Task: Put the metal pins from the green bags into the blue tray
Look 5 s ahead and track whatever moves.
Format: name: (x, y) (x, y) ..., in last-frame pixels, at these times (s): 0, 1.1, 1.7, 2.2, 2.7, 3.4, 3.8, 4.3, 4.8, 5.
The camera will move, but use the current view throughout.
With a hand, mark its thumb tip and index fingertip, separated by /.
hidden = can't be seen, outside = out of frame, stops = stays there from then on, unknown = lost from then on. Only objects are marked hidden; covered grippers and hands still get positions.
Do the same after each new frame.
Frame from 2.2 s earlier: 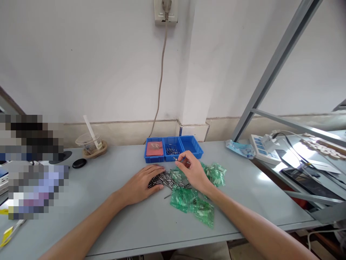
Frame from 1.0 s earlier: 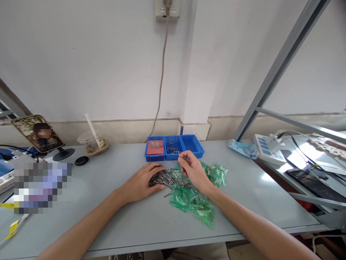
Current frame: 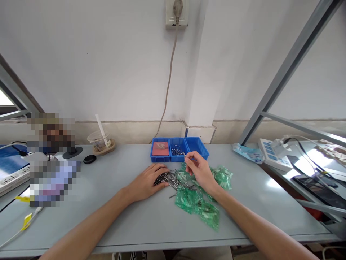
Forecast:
metal pin: hidden hidden hidden hidden hidden hidden hidden (182, 163) (185, 156) (183, 154)
left hand: (168, 183)/(172, 171) (169, 184)/(170, 171) (168, 182)/(169, 169) (168, 183)/(169, 169) (168, 182)/(168, 170) (168, 180)/(169, 177) (173, 192)/(171, 172) (171, 192)/(171, 172) (169, 185)/(170, 172) (169, 185)/(171, 172)
right hand: (185, 157)/(186, 160) (182, 161)/(184, 162) (185, 159)/(183, 165) (187, 154)/(187, 161) (171, 185)/(171, 168) (175, 174)/(174, 176) (178, 167)/(177, 170) (183, 159)/(185, 162) (186, 156)/(181, 154) (185, 157)/(180, 150)

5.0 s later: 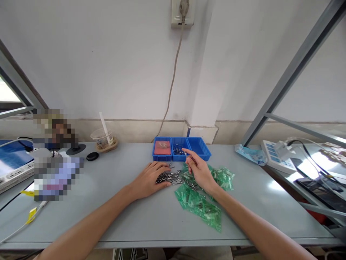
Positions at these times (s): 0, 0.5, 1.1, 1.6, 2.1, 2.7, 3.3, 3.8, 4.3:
metal pin: (185, 154) (182, 158) (188, 154) (184, 160) (185, 156) (181, 161) hidden hidden hidden
right hand: (188, 156)/(182, 150) (186, 159)/(186, 162) (191, 154)/(190, 162) (184, 161)/(187, 163) (187, 157)/(183, 160) (184, 162)/(185, 162) (178, 167)/(178, 160) (176, 173)/(176, 175) (179, 166)/(174, 168)

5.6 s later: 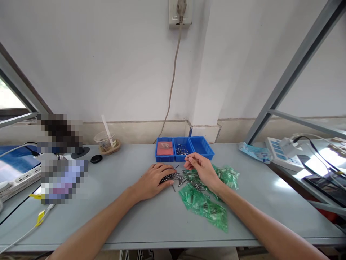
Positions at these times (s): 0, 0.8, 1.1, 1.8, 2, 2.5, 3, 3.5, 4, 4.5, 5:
right hand: (189, 156)/(186, 161) (187, 159)/(185, 163) (188, 158)/(185, 161) (191, 156)/(187, 157) (191, 156)/(187, 157) (189, 158)/(189, 159) (191, 155)/(188, 157) (189, 156)/(194, 158) (190, 155)/(189, 157) (191, 155)/(190, 157) (192, 155)/(193, 156)

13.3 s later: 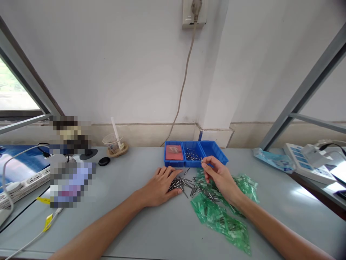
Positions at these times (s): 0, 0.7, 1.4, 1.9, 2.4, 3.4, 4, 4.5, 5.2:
left hand: (183, 191)/(185, 172) (183, 192)/(183, 175) (184, 192)/(181, 179) (184, 192)/(180, 181) stops

